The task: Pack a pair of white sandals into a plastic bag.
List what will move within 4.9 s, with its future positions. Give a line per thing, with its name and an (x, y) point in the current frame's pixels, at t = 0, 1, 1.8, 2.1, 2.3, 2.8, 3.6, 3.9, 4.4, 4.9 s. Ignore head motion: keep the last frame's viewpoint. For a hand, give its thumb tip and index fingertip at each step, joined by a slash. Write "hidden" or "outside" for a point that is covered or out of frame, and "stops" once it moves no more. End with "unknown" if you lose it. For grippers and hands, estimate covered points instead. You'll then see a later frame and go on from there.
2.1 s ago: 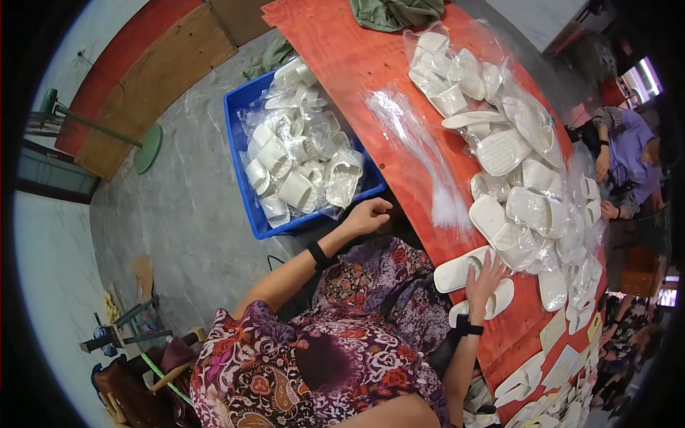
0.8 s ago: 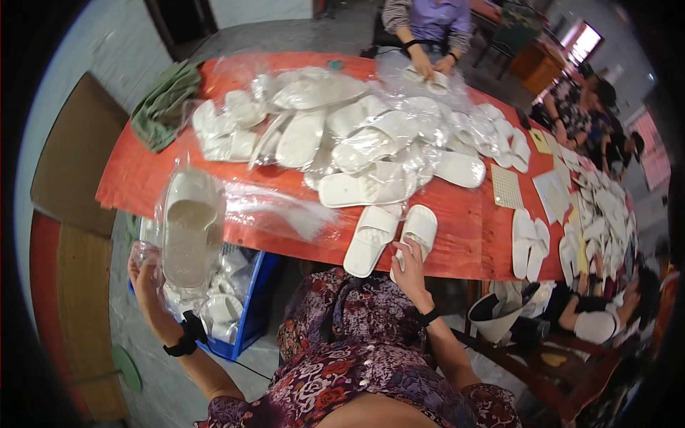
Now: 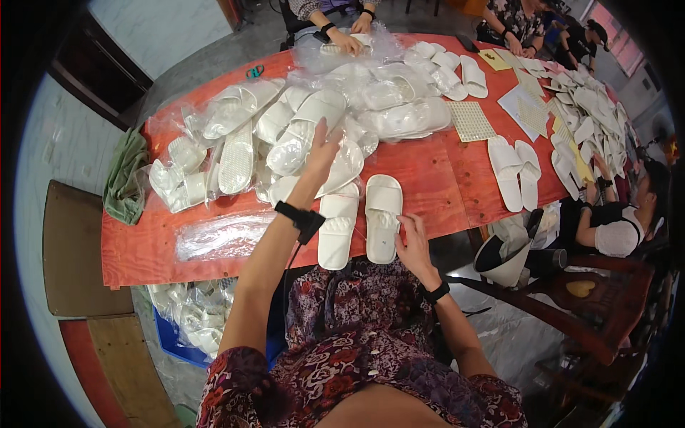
white sandal: (337, 226) (337, 226) (340, 224) (340, 225) (342, 230) (334, 245) stops
white sandal: (382, 218) (384, 218) (385, 218) (383, 214) (385, 214) (370, 226) stops
white sandal: (304, 132) (287, 134) stops
white sandal: (334, 169) (323, 158) (330, 146) stops
left hand: (336, 130)/(328, 120) (329, 162)/(327, 165) (338, 228)/(338, 197) (333, 221)/(331, 190) (332, 221)/(338, 194) (329, 249)/(317, 220) (354, 264)/(357, 259) (355, 266)/(357, 261) (351, 267)/(355, 263) (364, 250)/(366, 247)
right hand: (399, 235)/(402, 217) (391, 238)/(396, 218) (393, 237)/(397, 221) (369, 238)/(372, 223) (361, 236)/(366, 232) (358, 268)/(360, 265) (375, 261)/(379, 252) (367, 263)/(370, 259) (363, 235)/(364, 239) (360, 267)/(365, 266)

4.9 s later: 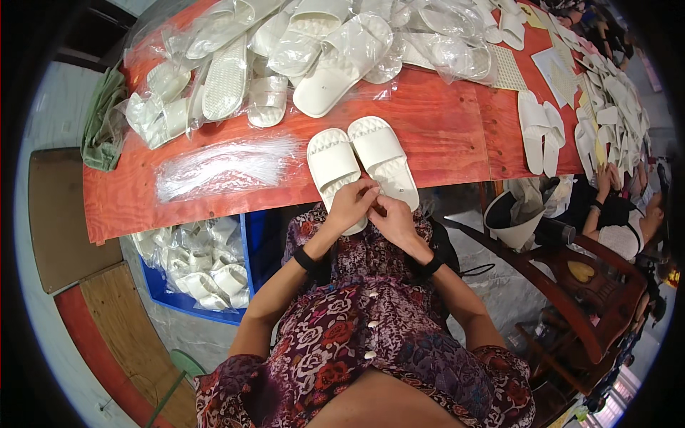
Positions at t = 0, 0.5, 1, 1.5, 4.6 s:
white sandal: (336, 175) (336, 176) (336, 174) (340, 176) (524, 89)
white sandal: (384, 164) (383, 163) (383, 161) (385, 162) (559, 112)
left hand: (373, 188)/(375, 185) (379, 193)/(381, 192) (377, 196)/(377, 191) (337, 187)/(328, 161) unknown
right hand: (367, 208)/(372, 206) (374, 205)/(377, 203) (383, 195)/(387, 193) (397, 190)/(404, 176) (406, 133)/(406, 123)

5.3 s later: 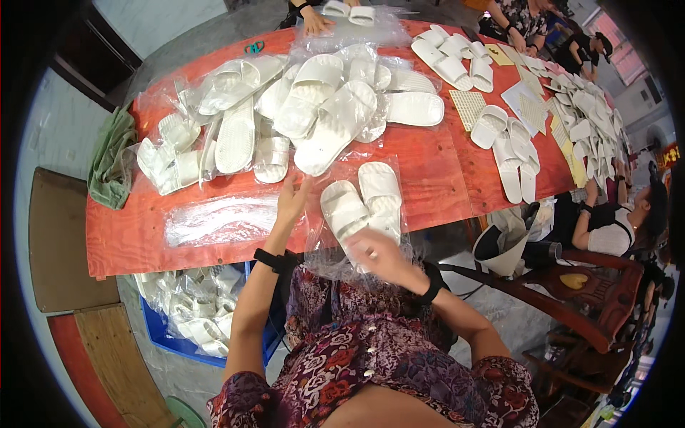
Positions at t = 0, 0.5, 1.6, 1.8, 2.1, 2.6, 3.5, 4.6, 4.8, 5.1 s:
white sandal: (347, 219) (347, 224) (337, 215) (336, 217) (317, 241) stops
white sandal: (382, 201) (378, 203) (380, 193) (374, 189) (356, 227) (357, 221) stops
clear plastic bag: (358, 219) (356, 222) (344, 217) (344, 212) (342, 196) (356, 168) (434, 203) (430, 189) stops
left hand: (307, 178)/(297, 177) (306, 178)/(304, 177) (272, 184)/(277, 182) (262, 183)/(267, 180) (243, 179)/(245, 173) (255, 139)/(256, 123) (402, 198)/(388, 175) (403, 231)/(408, 202) stops
right hand: (353, 250)/(349, 238) (391, 160)/(396, 159) (405, 151)/(400, 153) (411, 146)/(406, 147) (423, 138)/(416, 138) (425, 161)/(414, 165) (478, 169)/(476, 173) (457, 144)/(462, 139) (457, 145)/(460, 143) (465, 143)/(465, 141)

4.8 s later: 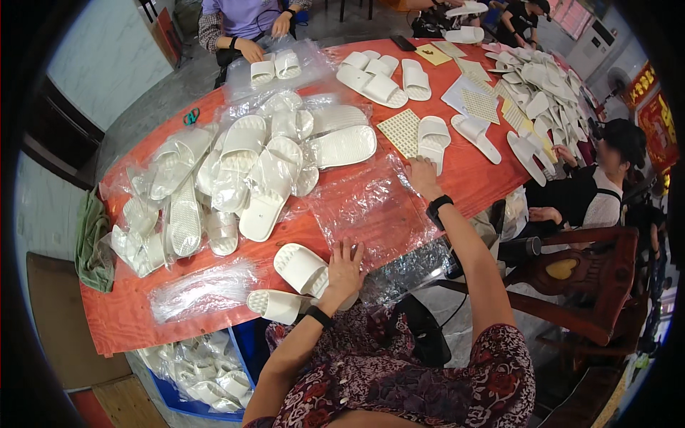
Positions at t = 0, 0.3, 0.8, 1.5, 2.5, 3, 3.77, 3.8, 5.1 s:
white sandal: (278, 306) (278, 306) (278, 306) (278, 306) (283, 306) (285, 301) (292, 287) (293, 286) (302, 293)
white sandal: (310, 274) (310, 274) (310, 274) (310, 274) (310, 274) (310, 274) (331, 269) (332, 269) (328, 279)
clear plastic bag: (380, 223) (382, 223) (382, 223) (387, 219) (402, 215) (408, 212) (399, 214) stops
yellow sticker sheet: (400, 131) (404, 132) (420, 138) (371, 214) (386, 195) (390, 190) stops
left hand: (364, 271)/(361, 241) (366, 269)/(362, 241) (366, 267)/(365, 236) (368, 262)/(369, 234) (261, 308)/(248, 293) (297, 314)/(250, 291) (292, 284)/(281, 261) (293, 284)/(283, 262) (288, 253)/(285, 248)
right hand: (407, 167)/(411, 164) (417, 162)/(416, 160) (438, 164)/(442, 163) (380, 237)/(389, 217) (360, 207)/(374, 183) (347, 207)/(359, 184) (349, 255)/(345, 242) (351, 257)/(348, 244) (302, 243)/(303, 241)

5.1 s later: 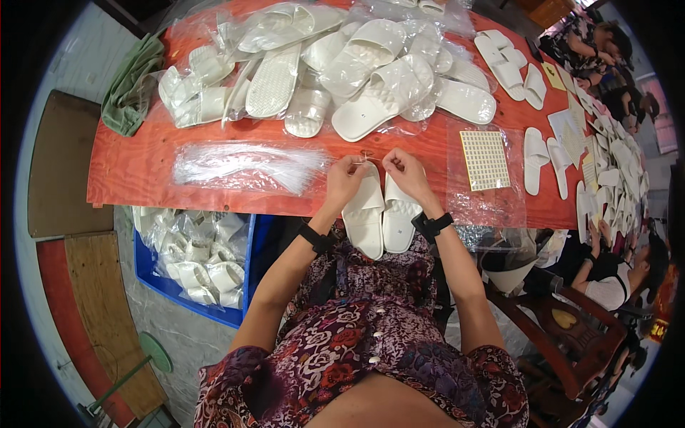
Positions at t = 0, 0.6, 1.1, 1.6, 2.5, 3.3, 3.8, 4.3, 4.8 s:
white sandal: (364, 212) (366, 213) (366, 218) (367, 209) (404, 206) (531, 174) (538, 173) stops
white sandal: (400, 211) (403, 211) (404, 208) (407, 203) (443, 188) (547, 171) (558, 185) stops
white sandal: (362, 57) (362, 57) (362, 57) (362, 57) (362, 57) (362, 57) (362, 57) (362, 57) (376, 127)
white sandal: (382, 97) (382, 97) (382, 97) (382, 97) (382, 97) (382, 97) (382, 97) (384, 98) (403, 169)
clear plastic bag: (372, 78) (372, 78) (372, 78) (372, 78) (372, 78) (372, 78) (372, 78) (380, 80) (393, 147)
left hand: (365, 166)/(361, 160) (369, 169)/(367, 170) (368, 173)/(367, 172) (364, 186)/(357, 168) (379, 168)/(383, 162) (285, 206)/(290, 198) (305, 192)/(294, 166) (335, 209)/(329, 182) (326, 205)/(324, 181)
right hand: (386, 163)/(387, 162) (374, 166)/(375, 165) (371, 169)/(373, 169) (411, 202)/(413, 196) (407, 196)/(411, 191) (547, 176)/(544, 181) (482, 150)/(484, 142) (403, 122)/(418, 118) (437, 180)/(438, 179)

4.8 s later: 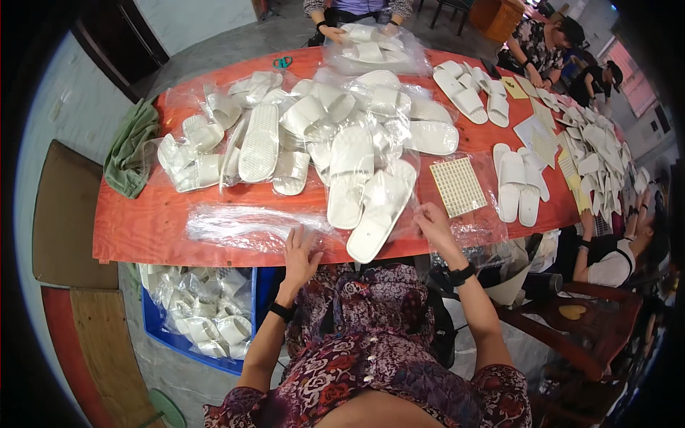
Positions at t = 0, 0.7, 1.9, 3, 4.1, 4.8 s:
white sandal: (350, 177) (356, 207) (367, 193) (366, 182) stops
white sandal: (382, 211) (388, 241) stops
clear plastic bag: (369, 193) (374, 217) (380, 205) (353, 265) (353, 266) (359, 258)
left hand: (319, 254)/(314, 232) (335, 184)/(328, 181) (326, 149)/(327, 145) (308, 230)/(300, 224) (370, 172)/(361, 168) (316, 179)/(308, 169)
right hand: (414, 215)/(416, 214) (417, 173)/(413, 176) (443, 153)/(442, 151) (399, 214)/(401, 216) (387, 257)/(395, 254) (411, 275)/(408, 279)

